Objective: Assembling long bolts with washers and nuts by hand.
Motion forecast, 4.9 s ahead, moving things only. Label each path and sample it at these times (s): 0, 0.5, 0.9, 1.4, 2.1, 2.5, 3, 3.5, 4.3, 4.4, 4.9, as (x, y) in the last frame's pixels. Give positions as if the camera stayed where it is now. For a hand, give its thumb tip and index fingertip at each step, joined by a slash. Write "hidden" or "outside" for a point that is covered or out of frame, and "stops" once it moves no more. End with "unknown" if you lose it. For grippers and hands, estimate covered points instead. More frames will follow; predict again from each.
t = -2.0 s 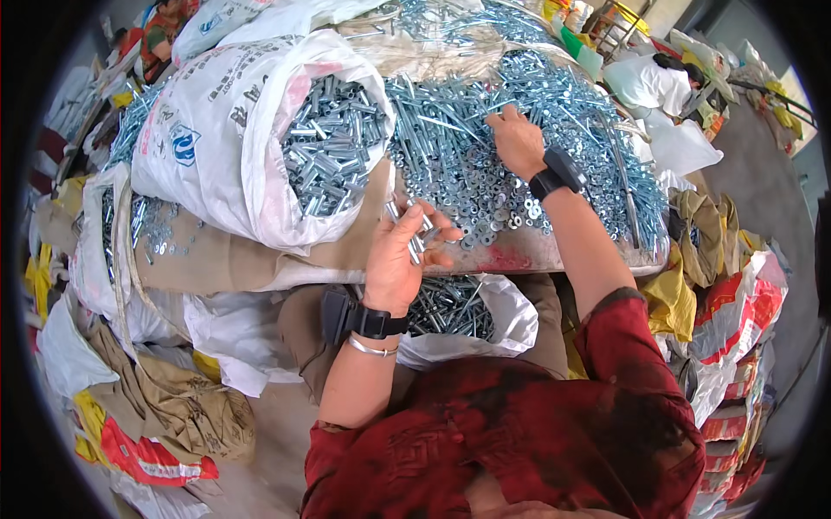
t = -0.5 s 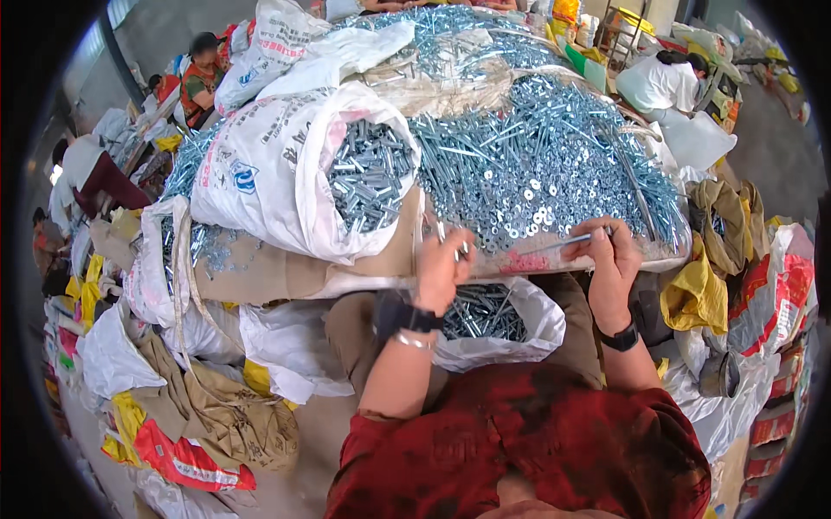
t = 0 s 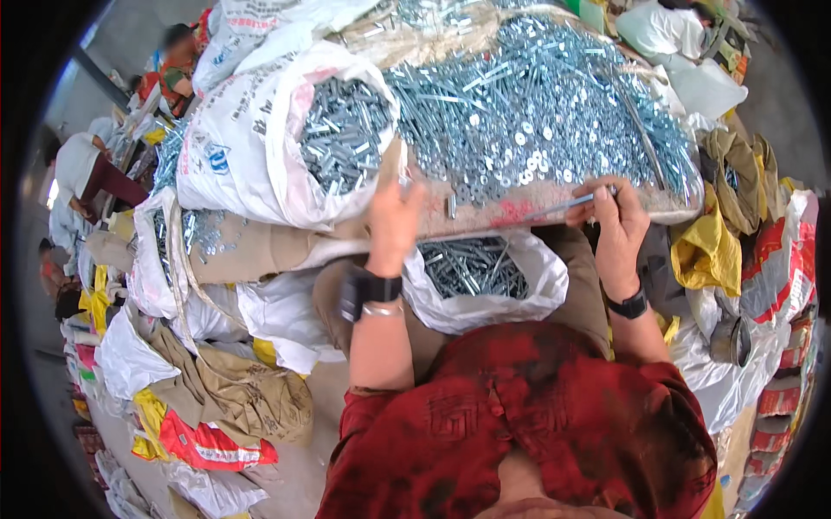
long steel bolt: (569, 204) (586, 229) (525, 201) (512, 230) (541, 221) (546, 201) (517, 195) (474, 192) (462, 180) (460, 178) (496, 185)
handful of short metal sleeves: (448, 194) (453, 192) (490, 214) (501, 235) (464, 217) (446, 210) (449, 220) (477, 224) (465, 212) (465, 212) hidden
left hand: (419, 187)/(414, 188) (461, 202)/(454, 199) (510, 226)/(513, 225) (511, 243)/(513, 233) (458, 193)/(470, 199) (434, 181)/(454, 180) (444, 190)/(459, 191) (486, 205)/(492, 218) (474, 196)/(479, 205) (474, 195)/(479, 205) (494, 221)/(490, 220)
right hand: (604, 188)/(592, 188) (602, 191)/(595, 192) (532, 202)/(530, 190) (513, 236)/(511, 218) (527, 226)/(530, 215) (604, 189)/(586, 183) (561, 193)/(549, 183) (496, 235)/(501, 247) (563, 183)/(565, 181) (563, 183)/(565, 180) (555, 188)/(560, 185)

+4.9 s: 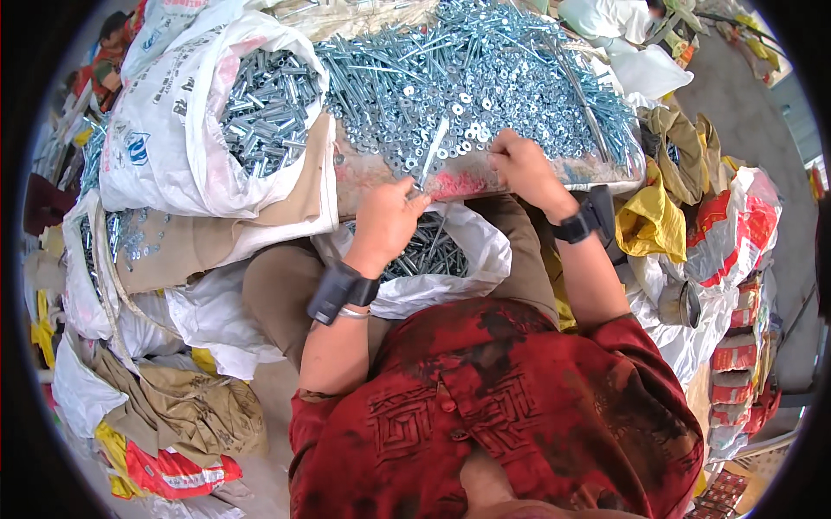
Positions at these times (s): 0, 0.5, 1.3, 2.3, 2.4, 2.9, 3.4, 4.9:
long steel bolt: (430, 158) (490, 202) (430, 153) (434, 194) (425, 184) (469, 170) (471, 175) hidden
handful of short metal sleeves: hidden hidden (414, 189) hidden hidden hidden hidden (395, 189)
flat steel washer: (492, 148) (524, 188) (426, 187) hidden hidden (447, 194) (446, 197) hidden
small steel nut: hidden hidden (488, 114) (436, 194) (437, 194) (451, 189) (451, 193) hidden
left hand: (429, 196)/(425, 195) (455, 225)/(447, 217) (438, 192)/(435, 197) (440, 197)/(434, 182) (430, 192)/(422, 177) (447, 205)/(442, 190) (443, 209)/(433, 196) (381, 160)/(407, 171)
right hand: (492, 160)/(497, 156) (530, 180)/(527, 182) (484, 124)/(494, 123) (433, 171)/(402, 172) (432, 170)/(393, 174) (474, 140)/(457, 162) (461, 162)/(466, 180) (524, 136)/(514, 137)

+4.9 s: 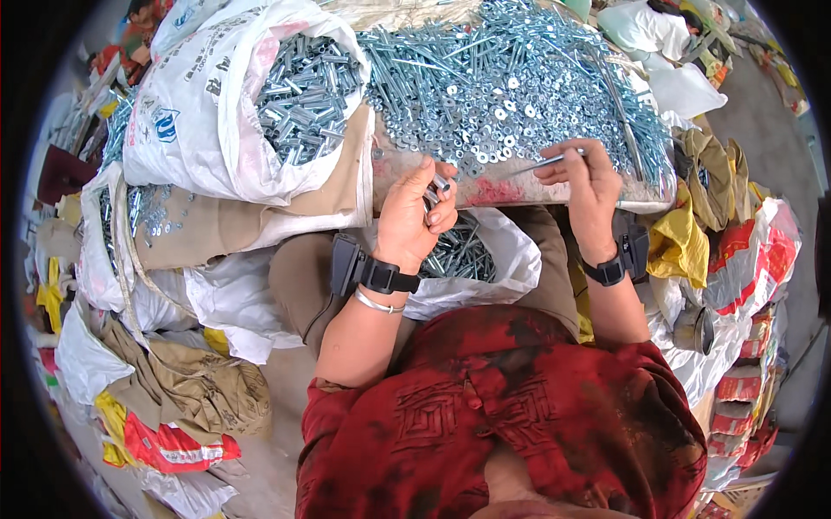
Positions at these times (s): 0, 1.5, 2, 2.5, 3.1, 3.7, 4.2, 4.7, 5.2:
long steel bolt: (539, 165) (467, 170) (460, 167) (504, 196) (524, 220) (490, 189) (512, 191) (516, 193) (418, 164)
handful of short metal sleeves: (435, 189) (467, 227) (461, 227) hidden hidden hidden hidden hidden hidden
flat steel washer: hidden hidden (542, 172) (535, 174) (557, 206) (479, 216) (486, 218) (491, 212) (480, 199)
small steel nut: hidden hidden hidden hidden hidden hidden (539, 162) (523, 188) (499, 184)
left hand: (422, 159)/(448, 172) (486, 204)/(483, 212) (481, 200)/(475, 206) (477, 227)/(466, 218) (493, 244)/(484, 234) (489, 227)/(475, 231) (491, 231)/(484, 226) (490, 227)/(476, 220) (418, 172)/(414, 172)
right hand: (569, 150)/(559, 150) (545, 161)/(545, 158) (539, 176)/(545, 168) (542, 175)/(544, 173) (564, 201)/(557, 200) (552, 141)/(559, 140) (544, 167)/(548, 161) (521, 196)/(521, 194) (485, 181)/(441, 171)

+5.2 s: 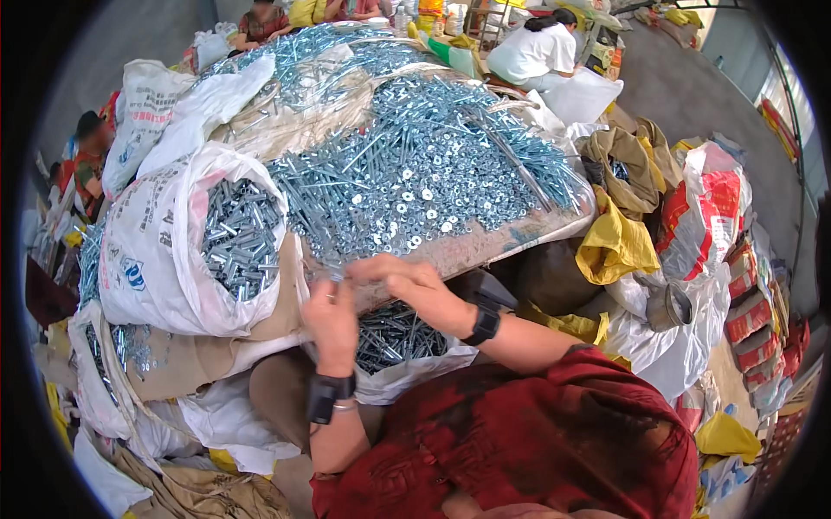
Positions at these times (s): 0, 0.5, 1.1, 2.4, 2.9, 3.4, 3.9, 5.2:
long steel bolt: (340, 276) (401, 254) (446, 283) hidden hidden hidden hidden hidden
long steel bolt: hidden hidden hidden (449, 209) (418, 263) (403, 258) (365, 288) (379, 273)
handful of short metal sleeves: hidden hidden hidden (340, 288) (352, 303) (361, 301) hidden hidden
small steel nut: (410, 273) (390, 277) hidden hidden hidden hidden hidden hidden
left hand: (346, 281)/(344, 281) (392, 295)/(378, 303) (422, 316)/(410, 311) (326, 267)/(342, 264) (333, 272)/(354, 265) (352, 275)/(378, 269) (350, 278)/(364, 284) (396, 284)/(399, 293)
right hand: (388, 280)/(357, 278) (403, 243)/(398, 254) (429, 287)/(447, 303) (448, 197)/(454, 195) (479, 230)/(469, 233) (460, 212)/(452, 219) (408, 308)/(419, 312) (461, 239)/(460, 234)

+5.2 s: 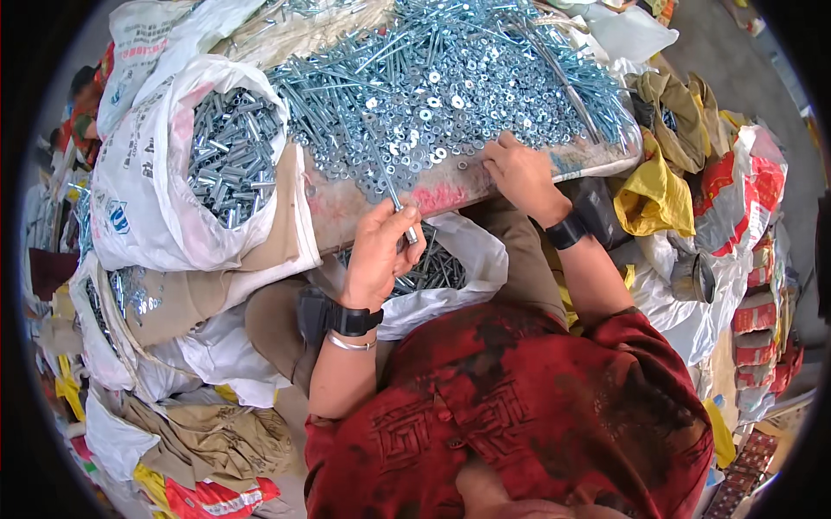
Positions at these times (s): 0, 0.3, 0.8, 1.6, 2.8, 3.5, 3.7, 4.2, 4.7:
long steel bolt: (392, 192) (388, 191) (389, 185) (464, 221) (461, 206) (412, 186) (396, 180) (439, 178) (440, 249)
flat steel washer: hidden hidden (479, 156) (498, 202) (449, 230) (407, 207) (393, 199) (421, 208) hidden
small steel nut: hidden hidden hidden hidden (482, 173) (413, 188) (392, 194) (423, 203) hidden
left hand: (411, 207)/(414, 217) (409, 204)/(412, 214) (411, 205)/(414, 213) (441, 245)/(429, 240) (455, 246)/(442, 243) (346, 193)/(340, 208) (400, 211)/(384, 224) (425, 224)/(408, 225) (424, 276)/(428, 266)
right hand: (492, 159)/(491, 153) (487, 148)/(487, 148) (480, 161)/(487, 158) (504, 195)/(496, 196) (474, 180)/(477, 171) (419, 194)/(383, 196) (423, 154)/(394, 173) (419, 172)/(429, 190) (443, 243)/(454, 255)

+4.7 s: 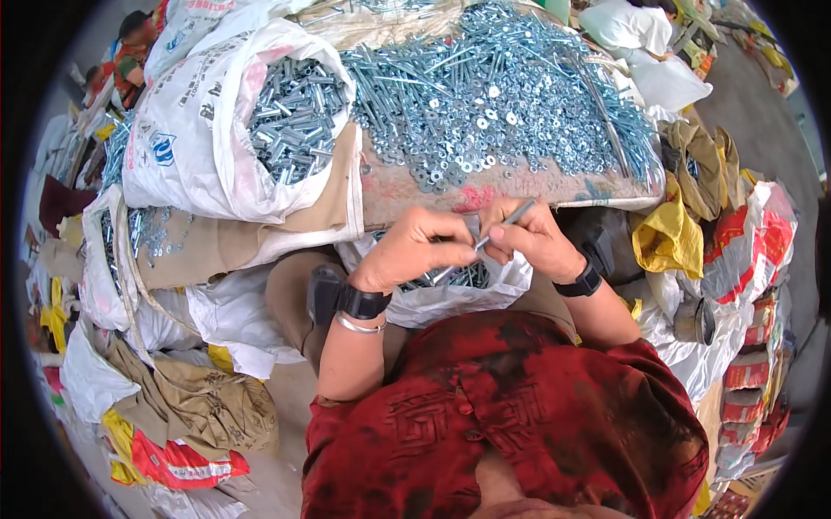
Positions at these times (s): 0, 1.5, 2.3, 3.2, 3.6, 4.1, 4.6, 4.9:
long steel bolt: hidden (502, 168) (451, 189) (425, 171) (419, 167) (460, 178) (507, 218) (515, 222)
handful of short metal sleeves: hidden (391, 201) (404, 215) (438, 223) (433, 217) hidden hidden hidden
flat steel washer: hidden hidden hidden hidden (505, 172) (520, 187) (538, 207) (490, 238)
left hand: (465, 263)/(469, 254) (374, 171)/(387, 174) (406, 177)/(415, 183) (446, 192)/(450, 201) (443, 188)/(447, 197) (461, 216)/(455, 222) (472, 238)/(463, 233) (486, 253)/(477, 246)
right hand: (492, 232)/(498, 246) (565, 143)/(558, 149) (503, 172)/(495, 182) (515, 173)/(499, 161) (508, 179)/(509, 166) (506, 176)/(514, 170) (543, 201)/(538, 200) (551, 191)/(527, 197)

